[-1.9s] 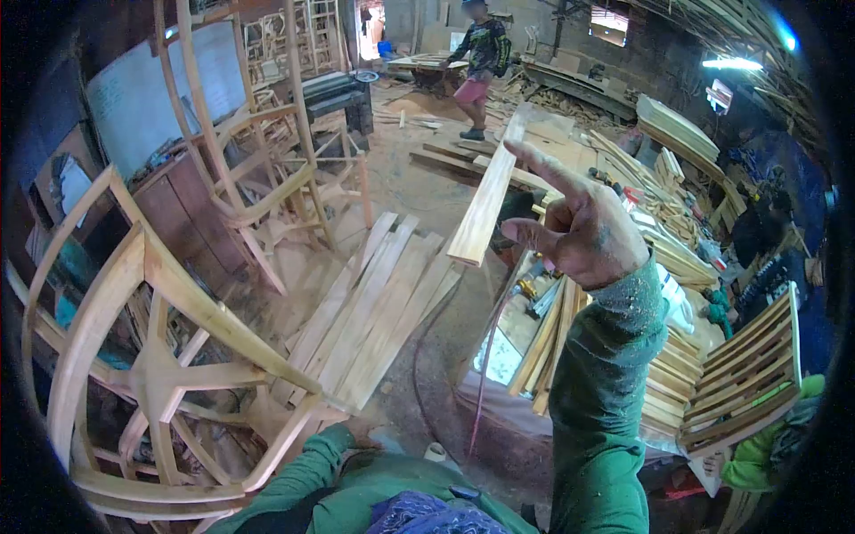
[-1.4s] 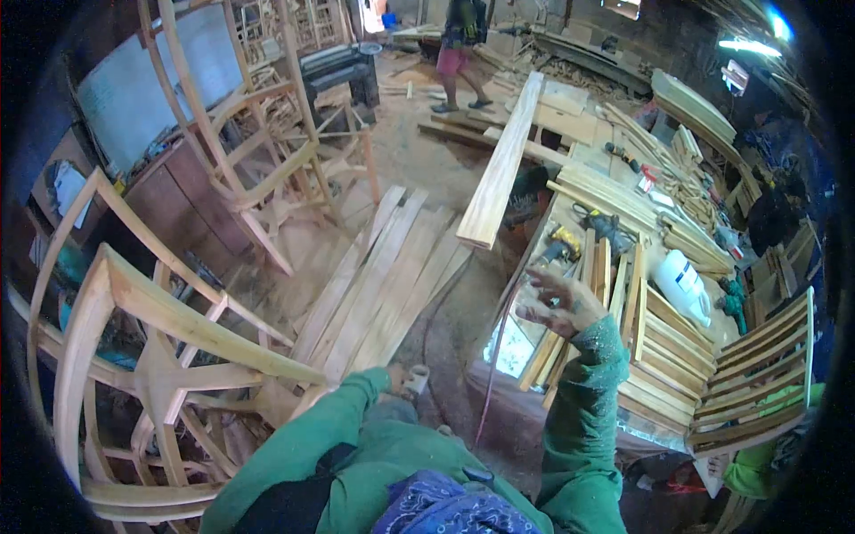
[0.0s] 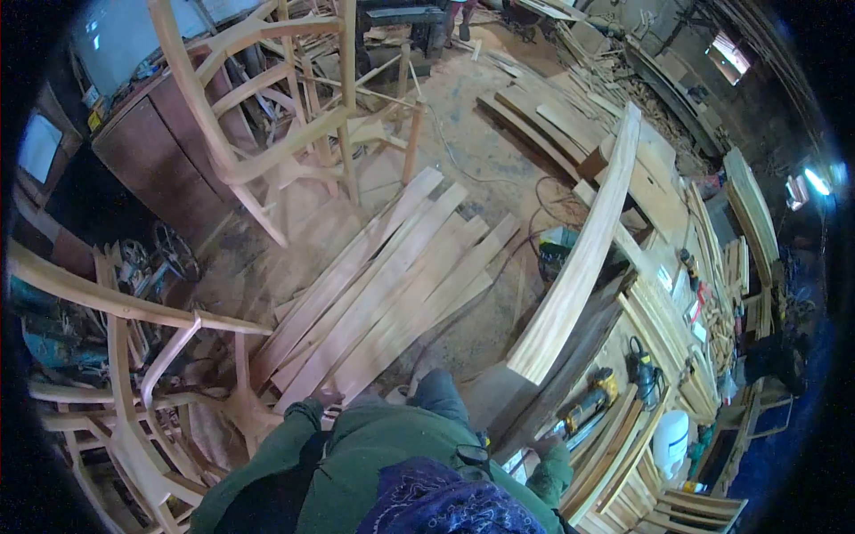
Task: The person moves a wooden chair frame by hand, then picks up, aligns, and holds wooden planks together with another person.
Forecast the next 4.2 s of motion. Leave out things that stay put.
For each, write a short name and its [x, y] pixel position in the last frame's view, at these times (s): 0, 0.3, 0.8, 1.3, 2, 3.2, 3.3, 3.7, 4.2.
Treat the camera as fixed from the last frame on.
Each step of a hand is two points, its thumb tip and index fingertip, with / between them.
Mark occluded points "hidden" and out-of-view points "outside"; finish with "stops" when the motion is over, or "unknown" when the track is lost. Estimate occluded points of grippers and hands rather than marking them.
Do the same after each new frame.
left hand: [341, 395]/[343, 401] [361, 358]/[358, 356] [348, 308]/[347, 311] [355, 215]/[356, 222] [378, 176]/[378, 182] [476, 99]/[474, 105] [476, 102]/[474, 107] [513, 78]/[511, 83] [554, 96]/[554, 101]
right hand: [526, 442]/[543, 442] [556, 379]/[554, 373] [530, 250]/[535, 254] [485, 151]/[493, 159] [511, 194]/[519, 197] [567, 118]/[568, 122] [566, 132]/[567, 136] [538, 132]/[535, 135] [480, 117]/[476, 120]

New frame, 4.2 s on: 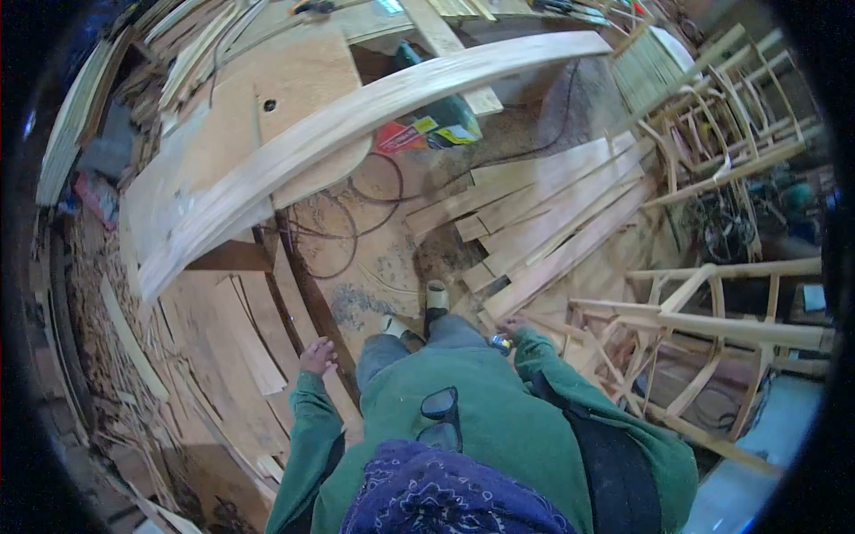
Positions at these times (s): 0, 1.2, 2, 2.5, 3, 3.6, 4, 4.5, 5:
long pale wooden plank: [568, 214] [568, 214] [568, 214] [542, 227] [551, 210] [504, 211] [455, 228] [395, 168] [296, 175]
left hand: [329, 344]/[327, 339] [362, 335]/[354, 330] [389, 322]/[381, 310] [384, 315]/[376, 303] [429, 279]/[418, 267] [403, 277]/[387, 261] [305, 328]/[291, 306] [264, 322]/[233, 268] [191, 291]/[174, 251]
right hand: [495, 325]/[497, 325] [481, 308]/[478, 310] [496, 269]/[498, 280] [492, 265]/[499, 271] [460, 289]/[462, 289] [507, 252]/[486, 248] [481, 240]/[477, 240] [407, 194]/[411, 190] [314, 191]/[317, 191]

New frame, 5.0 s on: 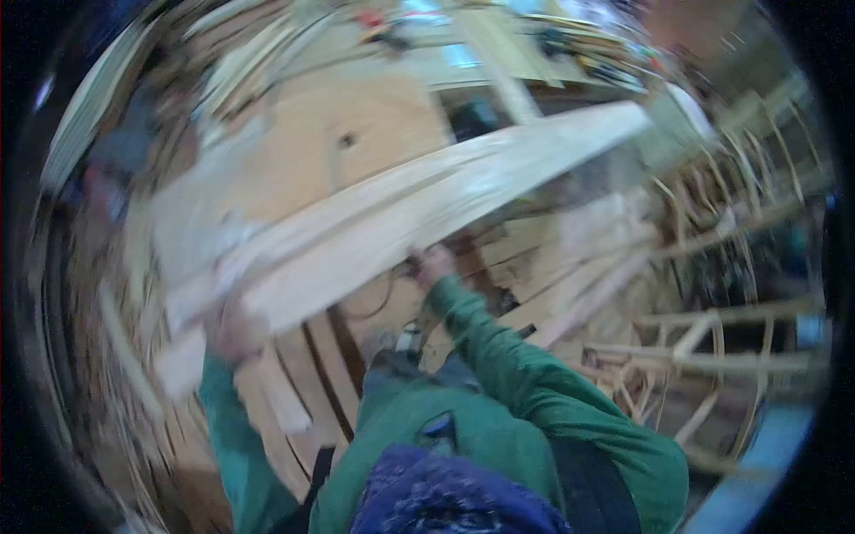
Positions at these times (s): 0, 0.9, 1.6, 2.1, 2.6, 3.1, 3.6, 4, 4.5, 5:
long pale wooden plank: [401, 230] [415, 181] [504, 146] stops
long pinkish wooden planks: [594, 291] [594, 291] [594, 291] [594, 291] [567, 319] [561, 324] [570, 322] [589, 308] [575, 303] [524, 303]
left hand: [260, 339]/[242, 293] [272, 282]/[256, 223] [435, 208]/[441, 154] [363, 181]/[357, 142] [369, 191]/[362, 148] [379, 200]/[376, 156] [375, 187]/[377, 142] [431, 192]/[443, 151] [525, 341]/[512, 328] [407, 353]/[409, 335]
right hand: [414, 247]/[414, 246] [473, 338]/[472, 339] [518, 362]/[515, 365] [529, 347]/[530, 361] [528, 348]/[530, 354] [517, 357]/[519, 360] [530, 355]/[530, 357] [547, 351]/[548, 352] [496, 369]/[492, 370] [528, 346]/[511, 351]

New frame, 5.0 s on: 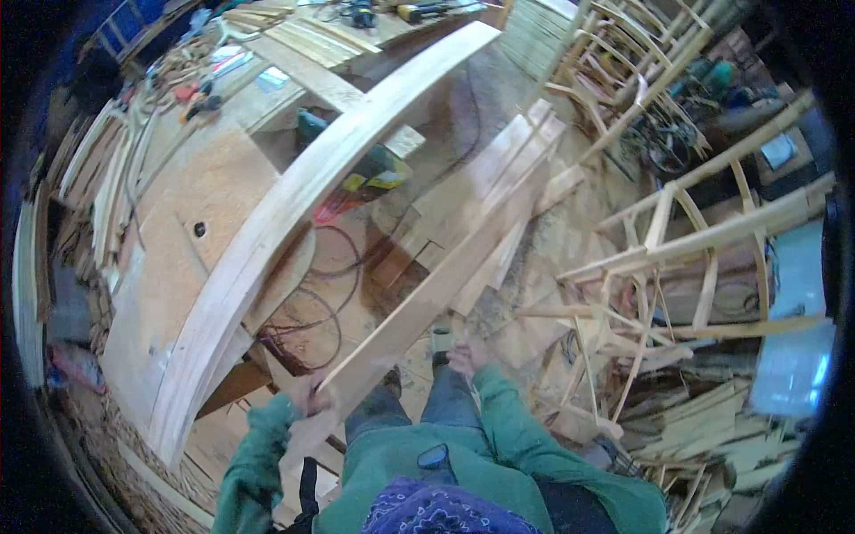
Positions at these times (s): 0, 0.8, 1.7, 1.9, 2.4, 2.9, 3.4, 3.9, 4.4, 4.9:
long pinkish wooden planks: [434, 294] [407, 343] [238, 298] [213, 295] [217, 283] [173, 303] [248, 260] [264, 227] [253, 234] [282, 193]
left hand: [331, 406]/[329, 386] [284, 496]/[266, 477] [203, 467]/[164, 436] [199, 474]/[160, 438] [185, 452]/[150, 410] [184, 430]/[152, 389] [241, 271]/[223, 247] [277, 230]/[262, 208] [296, 234]/[265, 180] [318, 204]/[285, 159]
right hand: [467, 332]/[455, 343] [491, 264]/[471, 262] [325, 226]/[329, 231] [296, 239]/[304, 244] [284, 227]/[294, 233] [305, 258]/[314, 264] [256, 312]/[271, 292] [253, 276]/[277, 262] [256, 281]/[268, 276] [374, 331]/[377, 334]

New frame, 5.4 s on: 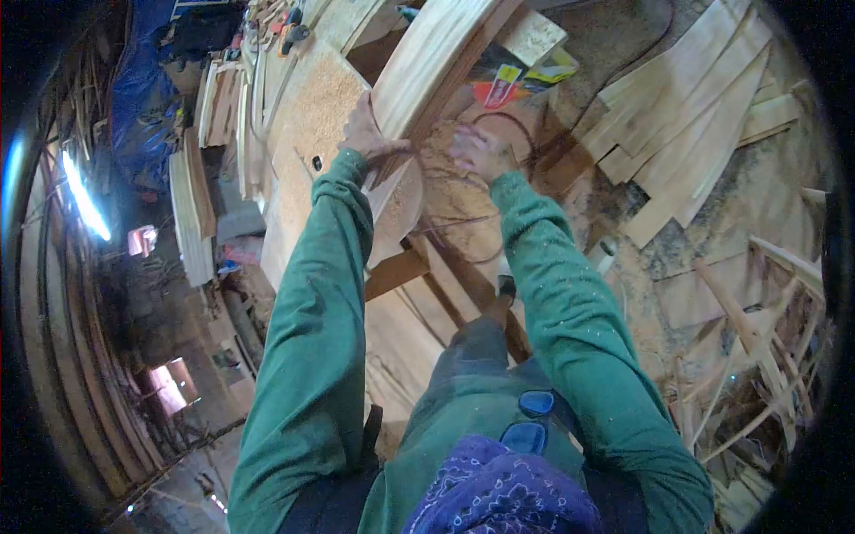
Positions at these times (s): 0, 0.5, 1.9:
right hand: [458, 138]/[458, 134] [427, 127]/[428, 120] [422, 120]/[429, 114]

